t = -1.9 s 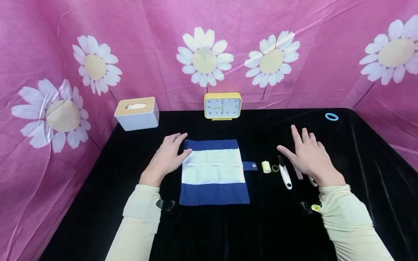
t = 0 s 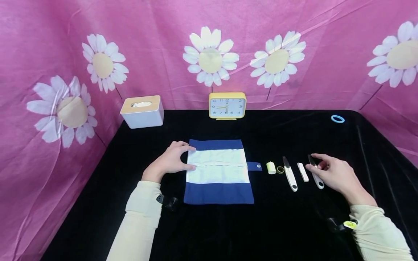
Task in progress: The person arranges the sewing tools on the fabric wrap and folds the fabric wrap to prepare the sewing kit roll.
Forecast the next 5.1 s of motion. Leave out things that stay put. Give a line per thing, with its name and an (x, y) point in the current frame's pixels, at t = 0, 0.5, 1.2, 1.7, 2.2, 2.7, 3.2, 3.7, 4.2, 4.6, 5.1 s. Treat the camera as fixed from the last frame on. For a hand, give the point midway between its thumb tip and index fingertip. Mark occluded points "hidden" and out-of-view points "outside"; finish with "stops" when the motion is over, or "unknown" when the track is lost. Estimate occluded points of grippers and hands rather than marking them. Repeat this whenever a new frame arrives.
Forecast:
white thread snips with black cap: (316, 173) (316, 174) (310, 165) (267, 148) (245, 148) (240, 148) (241, 148) stops
right hand: (316, 161) (317, 161) (313, 151) (270, 133) (249, 135) (245, 135) (245, 137) (246, 137) (246, 138) stops

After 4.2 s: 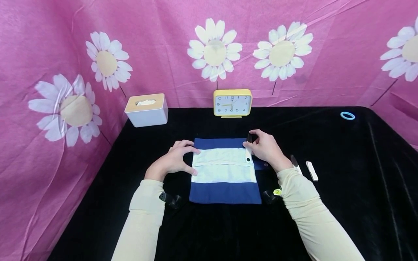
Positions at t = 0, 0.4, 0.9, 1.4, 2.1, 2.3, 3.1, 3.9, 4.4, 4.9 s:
white thread snips with black cap: (248, 149) (248, 149) (249, 149) (248, 149) (248, 150) (248, 150) (248, 151) (248, 155) (247, 161) (248, 161)
left hand: (202, 164) (202, 164) (226, 160) (247, 163) (251, 166) (251, 166) (250, 167) (250, 167) stops
right hand: (252, 137) (251, 138) (252, 139) (253, 140) (252, 140) (253, 141) (253, 142) (252, 147) stops

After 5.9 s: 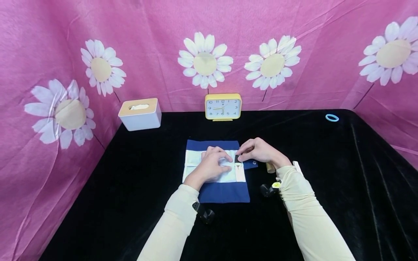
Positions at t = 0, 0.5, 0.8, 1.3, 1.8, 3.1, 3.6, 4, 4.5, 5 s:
right hand: (242, 157) (243, 152) (257, 135) (294, 146) (301, 156) (305, 167) stops

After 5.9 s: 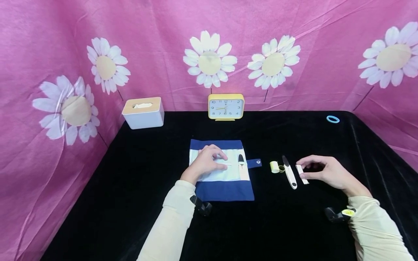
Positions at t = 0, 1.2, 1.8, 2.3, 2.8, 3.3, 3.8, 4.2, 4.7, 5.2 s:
small white rectangular case: (302, 174) (292, 158) (247, 149) (231, 152) (230, 153) stops
right hand: (306, 171) (298, 153) (251, 143) (235, 146) (234, 149) (233, 151) (234, 153) stops

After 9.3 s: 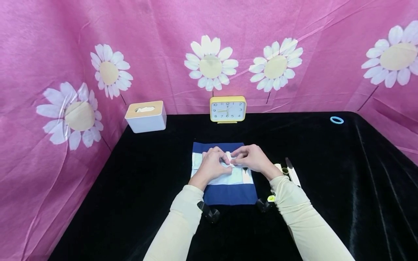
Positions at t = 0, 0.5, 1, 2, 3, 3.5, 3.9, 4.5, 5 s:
small white rectangular case: (230, 159) (230, 160) (230, 160) (232, 165) (232, 170) stops
left hand: (234, 169) (234, 169) (234, 169) (234, 168) (232, 169) (229, 169) (221, 170) (224, 167) (223, 166)
right hand: (236, 160) (235, 151) (234, 155) (236, 159) (235, 163) (235, 160) (240, 153) (278, 139) (297, 150)

